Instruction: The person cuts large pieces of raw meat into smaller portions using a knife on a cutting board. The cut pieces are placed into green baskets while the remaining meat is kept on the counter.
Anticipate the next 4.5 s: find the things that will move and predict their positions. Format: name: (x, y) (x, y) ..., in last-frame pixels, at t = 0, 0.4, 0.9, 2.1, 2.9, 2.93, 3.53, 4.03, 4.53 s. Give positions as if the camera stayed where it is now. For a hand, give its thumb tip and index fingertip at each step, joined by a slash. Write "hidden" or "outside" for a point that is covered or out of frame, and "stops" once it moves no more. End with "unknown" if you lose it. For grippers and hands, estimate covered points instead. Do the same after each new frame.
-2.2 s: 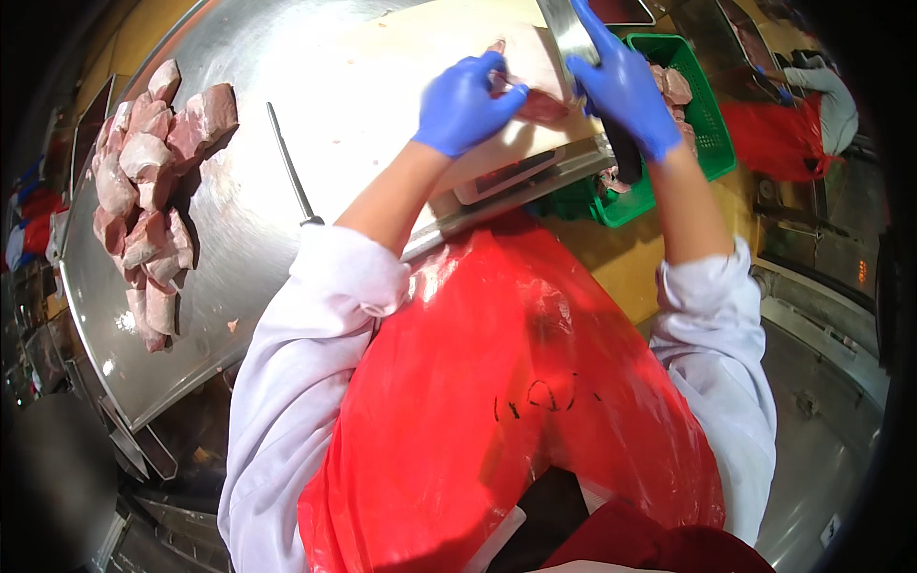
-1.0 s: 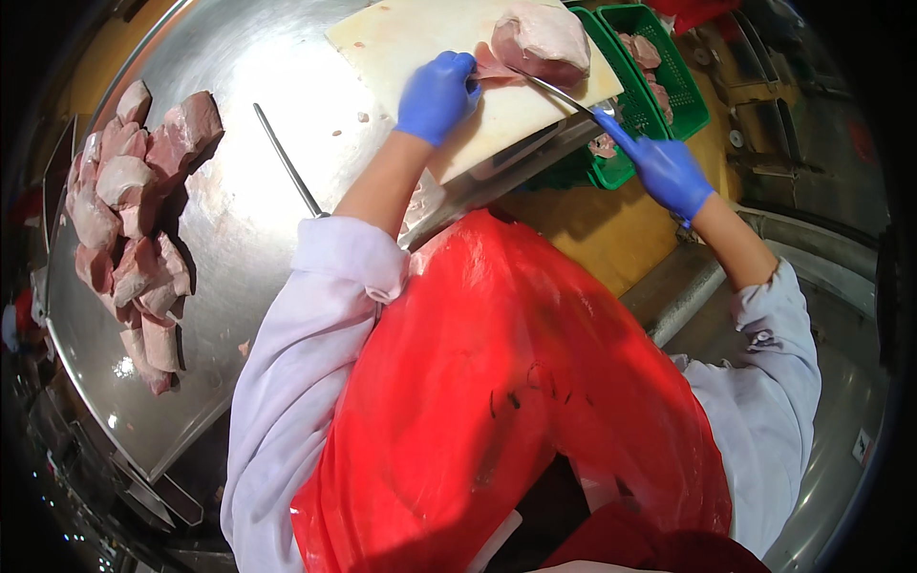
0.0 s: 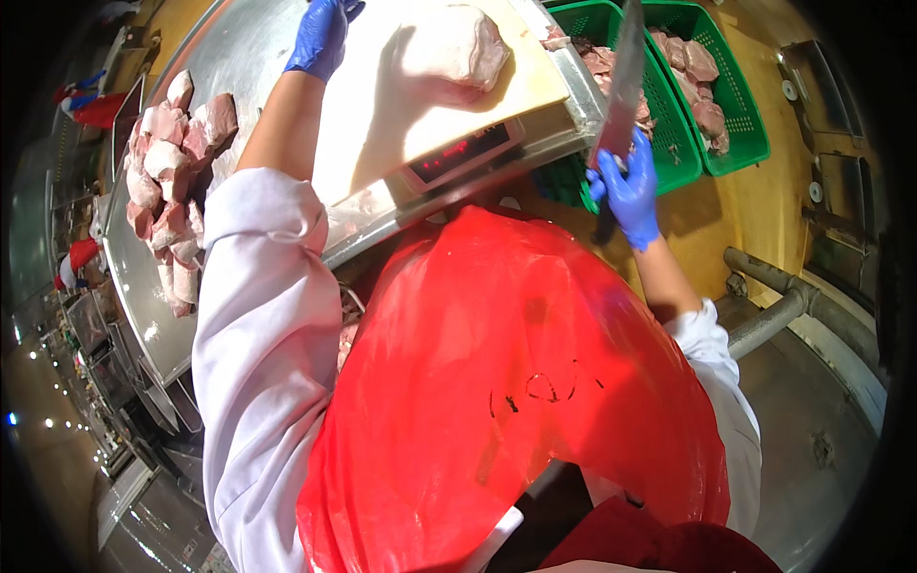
large black-handled knife: (619, 115) (523, 45) (406, 76) (714, 94) (771, 84) (779, 81) (650, 150) (697, 271) (495, 70)
round chunk of raw pork: (456, 52) (450, 55) (447, 53) (357, 61) (414, 72) (419, 74) (441, 64) (414, 69) (414, 69)
left hand: outside (355, 36)/(397, 20) (225, 114)/(230, 71) (339, 60)/(331, 37) (395, 111)/(378, 57) (414, 116)/(415, 52) (464, 59)/(415, 17) (334, 69)/(311, 46) (224, 111)/(241, 80)
right hand: (598, 155)/(614, 121) (492, 4)/outside (472, 151)/(438, 85) (699, 136)/(726, 109) (730, 92)/(751, 75) (736, 97)/(754, 83) (654, 195)/(660, 167) (706, 315)/(710, 286) (508, 129)/(522, 77)

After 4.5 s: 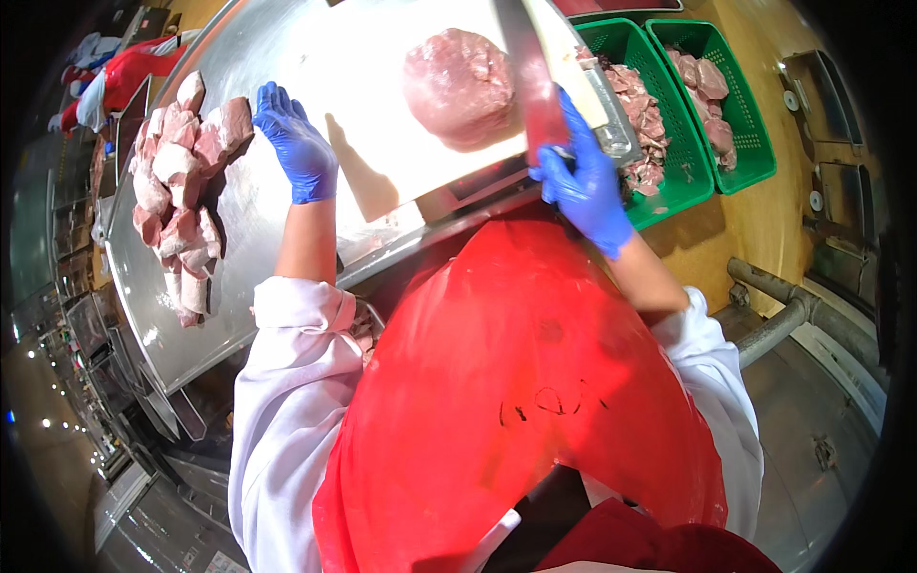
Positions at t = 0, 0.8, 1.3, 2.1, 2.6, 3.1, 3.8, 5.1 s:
large black-handled knife: (537, 93) (589, 176) (464, 184) (520, 43) (479, 51) (447, 48) (558, 29) (492, 55)
round chunk of raw pork: (458, 86) (461, 85) (463, 88) (462, 61) (465, 63) (436, 69) (491, 46) (484, 46)
small meat scrap: hidden hidden (393, 140) hidden hidden hidden (337, 163) (337, 163)
left hand: (252, 119)/(266, 86) (452, 125)/(430, 122) (408, 123)/(407, 125) (473, 104)/(470, 109) (503, 106)/(500, 110) (506, 106)/(503, 119) (473, 92)/(467, 64) (448, 82)/(456, 77)
right hand: (549, 153)/(563, 102) (584, 241)/(605, 187) (492, 251)/(491, 197) (534, 86)/(535, 28) (472, 148)/(485, 108) (411, 165)/(424, 128) (547, 39)/(570, 1) (505, 108)/(512, 50)

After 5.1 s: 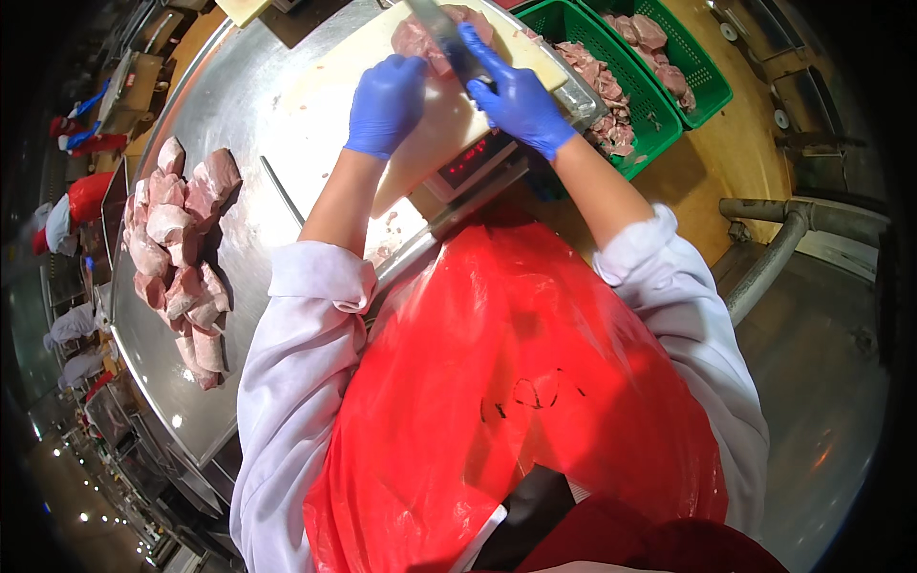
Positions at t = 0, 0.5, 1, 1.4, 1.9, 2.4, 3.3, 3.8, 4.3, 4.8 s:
large black-handled knife: (451, 43) (528, 133) (490, 120) (652, 104) (670, 125) (520, 32) (597, 62) (492, 23) (483, 56) (498, 58)
round chunk of raw pork: (441, 39) (438, 45) (438, 45) (438, 45) (457, 48) (456, 62) (474, 58) (463, 61) (464, 66) (469, 57)
thin meat trimming: hidden (377, 83) (333, 60) hidden hidden hidden hidden hidden hidden hidden
left hand: (418, 77)/(424, 70) (353, 90)/(350, 82) (336, 58)/(340, 53) outside (445, 71)/(452, 18) (384, 58)/(372, 52) (423, 26)/(401, 26) (427, 45)/(412, 49) (412, 49)/(407, 53) (400, 51)/(396, 57)
right hand: (475, 86)/(467, 34) (585, 168)/(540, 120) (543, 138)/(503, 97) (648, 135)/(663, 94) (663, 153)/(680, 120) (527, 55)/(523, 7) (642, 95)/(593, 35) (492, 31)/outside (506, 63)/(462, 39) (531, 61)/(468, 40)

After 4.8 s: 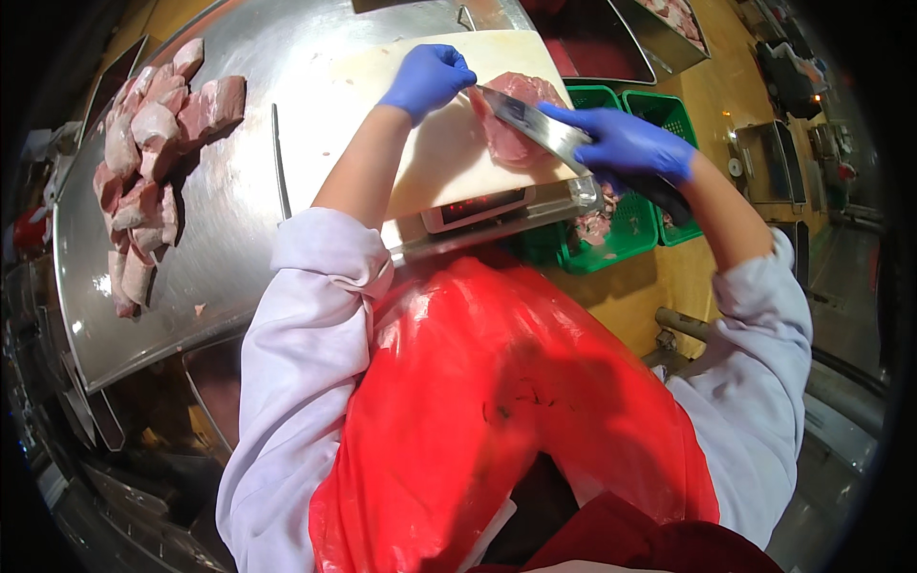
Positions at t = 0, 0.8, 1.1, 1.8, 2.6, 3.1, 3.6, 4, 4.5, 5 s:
large black-handled knife: (559, 136) (543, 159) (585, 207) (635, 259) (663, 285) (669, 271) (602, 126) (561, 106) (599, 158) (647, 166)
round chunk of raw pork: (519, 119) (519, 119) (519, 119) (519, 119) (664, 73) hidden hidden hidden hidden hidden
long piece of pork loin: hidden hidden hidden hidden hidden hidden (113, 150) (124, 131) (135, 143) (427, 85)
thin strip of meat: (477, 100) (500, 135) (540, 145) hidden hidden hidden hidden hidden hidden hidden
left hand: (474, 78)/(466, 80) (499, 102)/(491, 105) (588, 111)/(575, 99) (524, 86)/(543, 45) (663, 57)/(655, 62) (461, 96)/(462, 83) (192, 193)/(173, 199) (149, 127)/(117, 142) (137, 138)/(143, 134) (421, 103)/(427, 42)
right hand: (585, 155)/(543, 106) (577, 182)/(532, 138) (615, 233)/(584, 183) (642, 295)/(643, 257) (657, 306)/(665, 282) (655, 288)/(673, 271) (595, 148)/(609, 122) (547, 140)/(572, 110) (580, 190)/(607, 166) (624, 196)/(647, 170)

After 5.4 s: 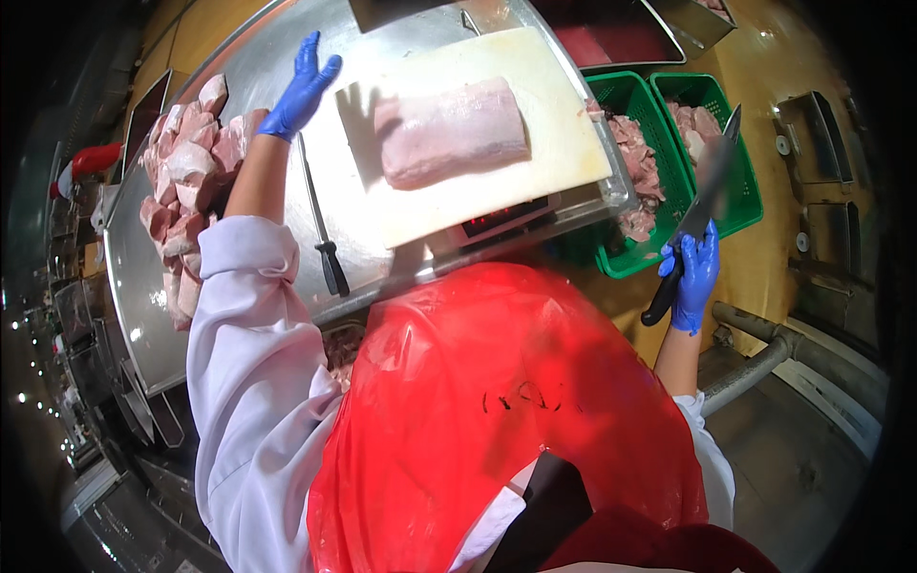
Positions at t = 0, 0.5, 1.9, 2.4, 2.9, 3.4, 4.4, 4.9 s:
large black-handled knife: (699, 212) (610, 124) (453, 169) (451, 175) (466, 199) (466, 180) (383, 143) (568, 257)
long strip of fatty meat: hidden hidden hidden (319, 158) (342, 183) (328, 210) (301, 272) (301, 272)
small flap of meat: hidden hidden hidden hidden hidden hidden (398, 188) (347, 178)
left hand: (339, 61)/(317, 34) (403, 110)/(397, 115) (394, 113)/(394, 109) (378, 118)/(378, 113) (345, 169)/(346, 163) (394, 196)/(385, 175) (392, 201)/(388, 188) (343, 181)/(337, 173)
right hand: (684, 233)/(697, 209) (601, 149)/(605, 119) (460, 184)/(449, 133) (463, 184)/(424, 134) (551, 240)/(482, 189) (518, 235)/(474, 175) (425, 206)/(408, 146) (616, 311)/(582, 261)

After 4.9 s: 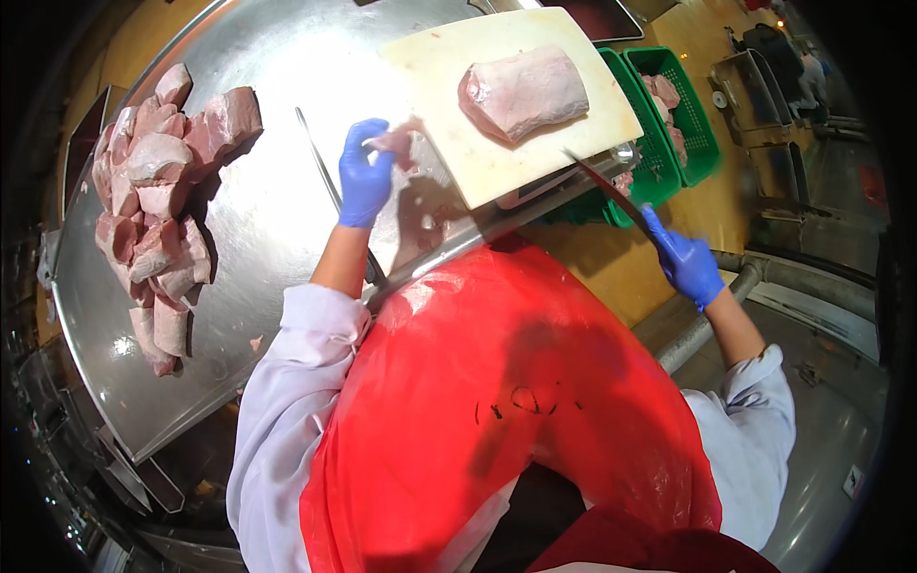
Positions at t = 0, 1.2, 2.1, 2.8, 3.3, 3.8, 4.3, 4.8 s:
large black-handled knife: (623, 205) (614, 95) (553, 69) (546, 118) (552, 125) (654, 128) (583, 72) (547, 134)
long piece of pork loin: (523, 95) (523, 95) (534, 82) (540, 80) (540, 80) (540, 80) (544, 81) (553, 85)
small meat trimming: hidden hidden hidden (487, 104) (479, 104) (346, 36) hidden hidden
left hand: (389, 144)/(386, 134) (287, 272)/(255, 274) (493, 96)/(479, 103) (479, 105)/(470, 108) (456, 101)/(450, 102) outside (488, 71)/(468, 67) (405, 84)/(397, 83)
right hand: (666, 245)/(644, 205) (610, 138)/(607, 115) (561, 105)/(558, 76) (606, 160)/(567, 117) (603, 164)/(570, 124) (649, 166)/(658, 127) (578, 88)/(583, 50) (599, 198)/(580, 147)

